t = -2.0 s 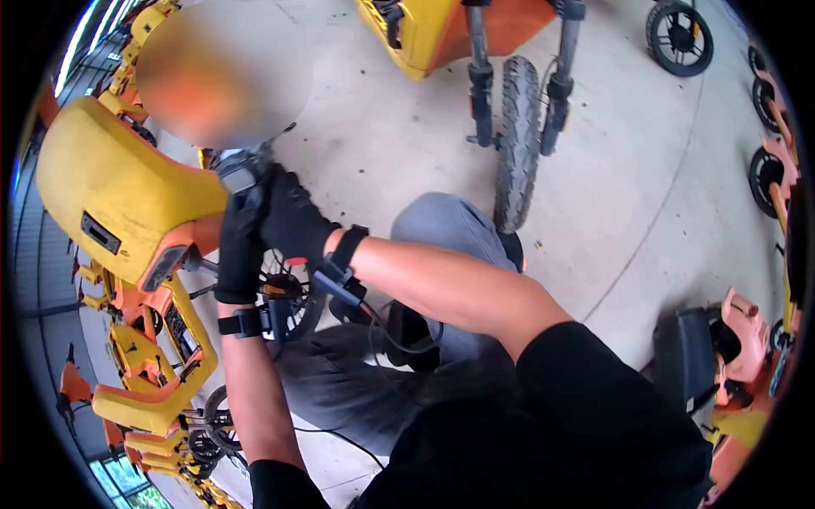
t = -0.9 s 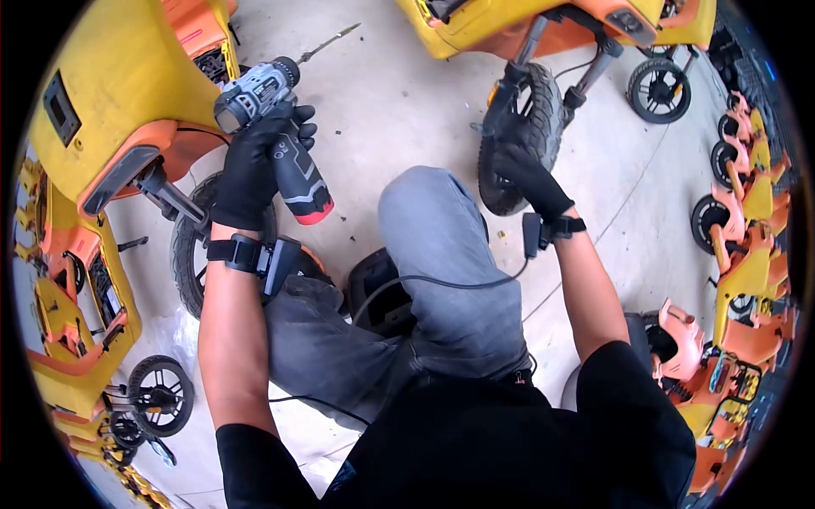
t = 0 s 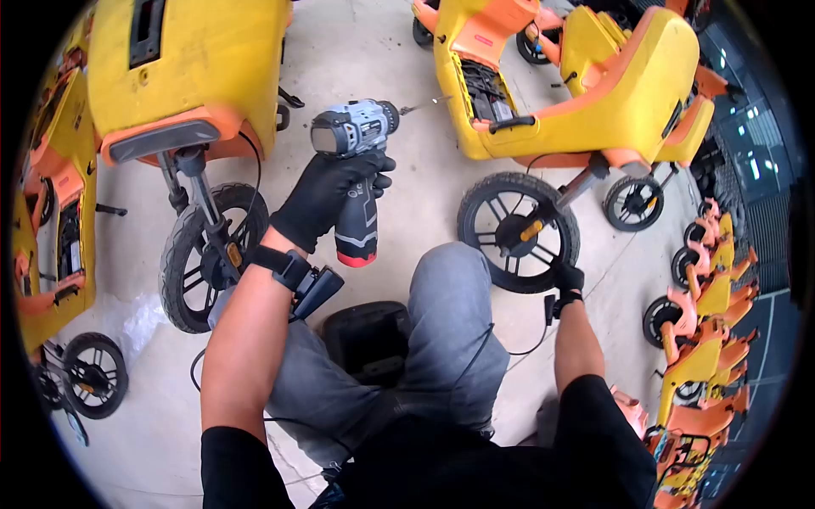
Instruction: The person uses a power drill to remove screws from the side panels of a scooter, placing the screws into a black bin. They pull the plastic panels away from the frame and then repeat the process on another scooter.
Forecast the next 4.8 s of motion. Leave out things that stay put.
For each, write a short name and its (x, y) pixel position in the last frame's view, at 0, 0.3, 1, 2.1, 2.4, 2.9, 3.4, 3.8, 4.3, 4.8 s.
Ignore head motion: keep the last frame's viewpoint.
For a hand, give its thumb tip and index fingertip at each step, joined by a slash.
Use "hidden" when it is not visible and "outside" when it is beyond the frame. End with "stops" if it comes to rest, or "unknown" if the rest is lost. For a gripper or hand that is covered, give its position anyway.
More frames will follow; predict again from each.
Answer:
grey cordless power drill: (357, 159) (348, 158) (374, 166) (410, 151) (409, 141) (411, 154) (413, 151) (410, 150) (412, 145) (409, 142)
black scooter front wheel: (517, 233) (516, 229) (500, 215) stops
left hand: (373, 158)/(382, 149) (370, 162)/(377, 148) (395, 182)/(400, 168) (416, 166)/(424, 152) (413, 158)/(420, 142) (422, 157)/(430, 150) (421, 142)/(433, 145) (417, 140)/(433, 143) (422, 138)/(432, 142) (419, 135)/(427, 138)
right hand: (556, 258)/(557, 261) (495, 262)/(501, 261) (536, 213)/(539, 205) (499, 134)/(487, 127) (498, 130)/(488, 122) (497, 131)/(487, 124) (498, 130)/(488, 125) (491, 136)/(482, 132) (446, 190)/(447, 181) (411, 174)/(410, 177)

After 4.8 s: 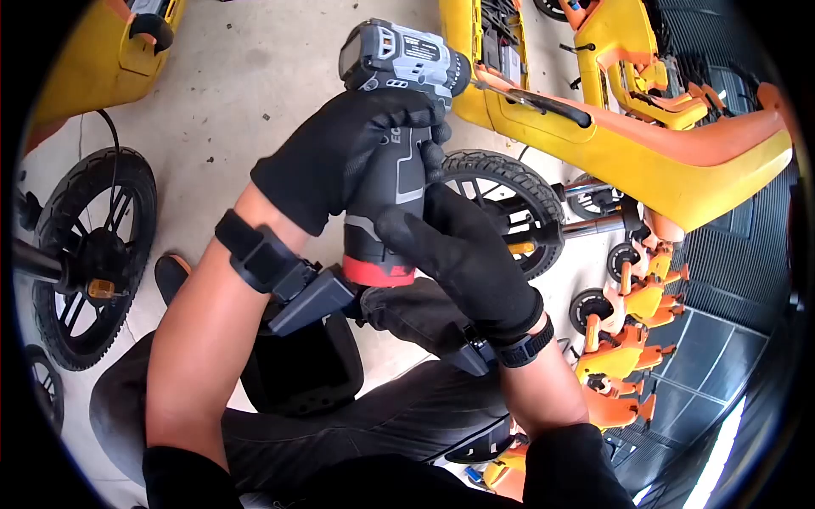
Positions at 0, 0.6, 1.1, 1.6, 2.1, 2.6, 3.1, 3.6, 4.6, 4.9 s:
grey cordless power drill: (397, 117) (400, 115) (380, 155) (591, 295) (663, 270) (652, 238) (670, 186) (663, 113) (647, 226) (635, 267)
left hand: (420, 103)/(436, 113) (412, 98)/(435, 111) (417, 204)/(422, 185) (539, 380)/(577, 291) (330, 372)/(327, 307) (326, 361)/(328, 302) (329, 360)/(328, 297) (323, 358)/(325, 299) (296, 372)/(292, 316) (304, 368)/(300, 305)
right hand: (391, 213)/(382, 196) (390, 220)/(390, 197) (438, 244)/(428, 196) (546, 315)/(555, 276) (637, 293)/(649, 263) (640, 258)/(648, 227) (668, 220)/(665, 184) (688, 172)/(685, 138) (630, 226)/(619, 223) (628, 259)/(616, 247)

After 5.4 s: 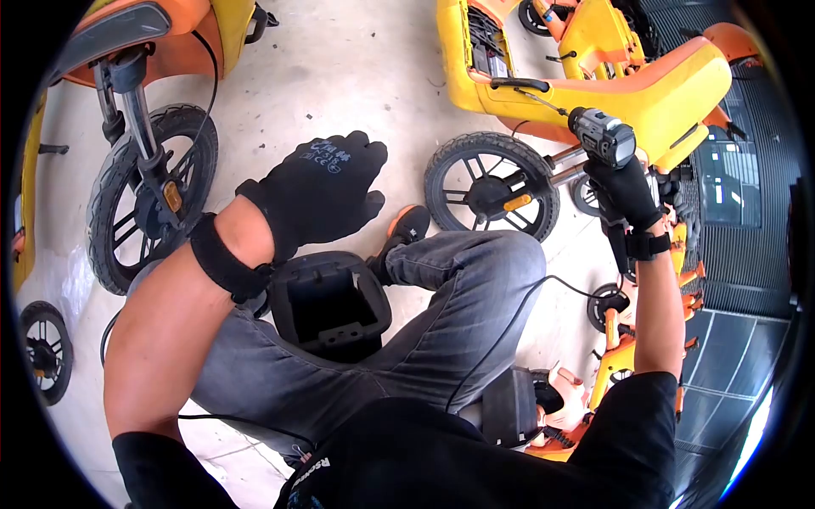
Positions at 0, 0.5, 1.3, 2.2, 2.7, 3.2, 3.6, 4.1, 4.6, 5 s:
grey cordless power drill: (606, 146) (597, 141) (616, 147) (627, 121) (626, 125) (582, 176) (573, 182) (565, 192) (563, 206) (575, 220)
left hand: (375, 194)/(375, 150) (368, 192)/(368, 150) (371, 187)/(368, 147) (359, 191)/(355, 150) (352, 192)/(352, 154) (355, 190)/(355, 156) (348, 194)/(350, 159) (354, 184)/(356, 149) (484, 81)/(486, 96) (495, 79)/(495, 89)
right hand: (593, 164)/(591, 153) (585, 162)/(583, 149) (601, 165)/(599, 154) (618, 129)/(612, 134) (616, 129)/(607, 137) (565, 187)/(564, 177) (554, 192)/(558, 177) (547, 195)/(555, 183) (543, 204)/(547, 194) (552, 217)/(553, 206)

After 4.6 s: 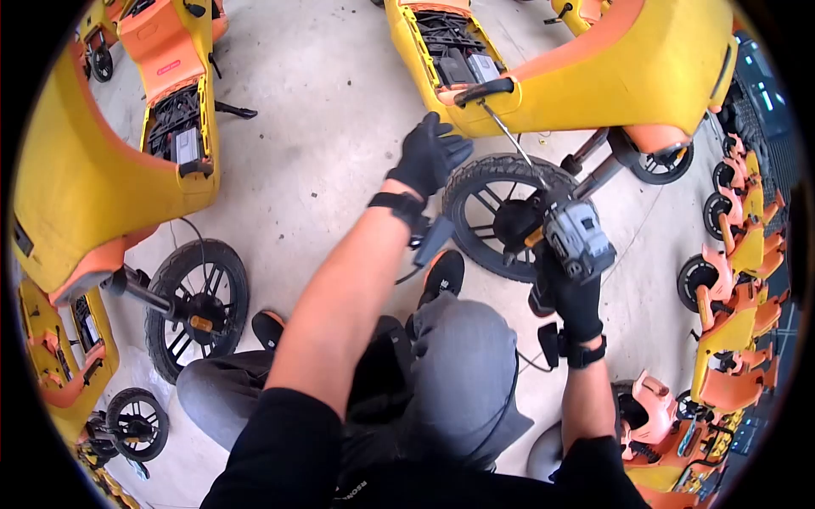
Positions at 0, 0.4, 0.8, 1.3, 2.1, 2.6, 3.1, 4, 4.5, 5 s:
grey cordless power drill: (574, 244) (596, 258) (585, 245) (573, 243) (511, 209) (370, 173) (330, 181) (340, 183) (328, 184) (323, 181)
left hand: (433, 112)/(451, 124) (451, 99)/(461, 108) (451, 89)/(464, 97) (465, 92)/(473, 102) (307, 217)/(321, 218) (218, 216)/(229, 207) (240, 171)/(259, 168) (248, 164)/(265, 166) (238, 164)/(253, 166) (233, 162)/(248, 168)
right hand: (546, 250)/(550, 233) (562, 264)/(563, 246) (556, 259)/(554, 243) (545, 261)/(551, 244) (492, 233)/(492, 206) (358, 186)/(343, 180) (325, 203)/(308, 193) (340, 196)/(328, 202) (340, 201)/(327, 210) (339, 205)/(326, 215)

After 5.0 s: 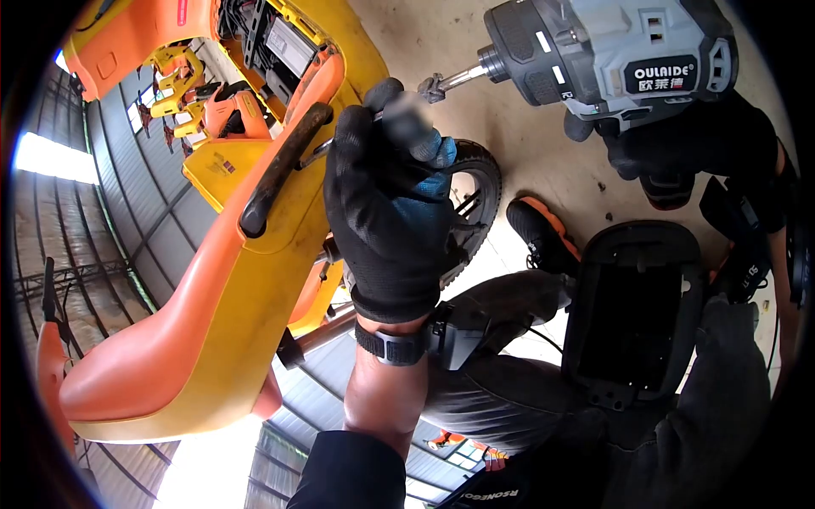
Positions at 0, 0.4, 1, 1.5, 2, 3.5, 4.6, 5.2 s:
grey cordless power drill: (630, 74) (621, 69) (600, 34) (633, 44) (648, 46) hidden (769, 122) (751, 193)
left hand: (327, 132)/(388, 90) (327, 131)/(384, 89) (316, 252)/(315, 235) (305, 238)/(310, 232) (317, 230)/(323, 233) (592, 71)/(567, 61) (453, 456)/(461, 449) (387, 455)/(384, 446)
right hand: (683, 217)/(641, 179) (681, 204)/(635, 170) (683, 210)/(638, 176) (687, 166)/(638, 136) (685, 76)/(630, 54) unknown

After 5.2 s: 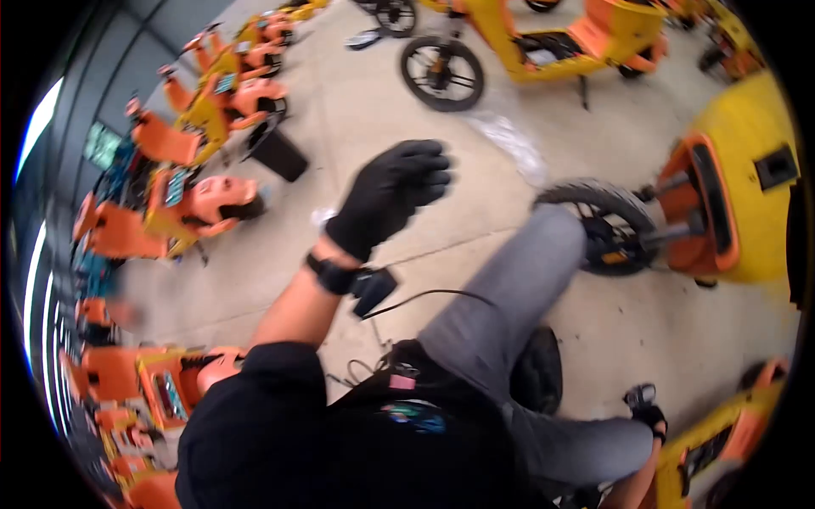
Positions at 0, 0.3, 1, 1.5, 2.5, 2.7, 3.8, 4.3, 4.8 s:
grey cordless power drill: (641, 398) (639, 407) (645, 392) (629, 426) (598, 261) (573, 202) (536, 135) (485, 85) (515, 93)
black plastic bin: (537, 372) (537, 372) (550, 359) (546, 338) (408, 188) (418, 179) (441, 164) (441, 164) (454, 166)
left hand: (428, 150)/(448, 146) (556, 219)/(569, 228) (578, 380)/(574, 375) (577, 355)/(573, 361) (392, 179)/(390, 182) (403, 173)/(402, 176) (262, 133)/(259, 135) (304, 115)/(306, 114) (435, 170)/(450, 168)
right hand: (631, 420)/(633, 421) (631, 425)/(633, 426) (641, 409)/(642, 407) (630, 440)/(630, 437) (585, 270)/(595, 278) (559, 215)/(570, 223) (515, 143)/(529, 150) (462, 95)/(467, 95) (491, 88)/(503, 98)

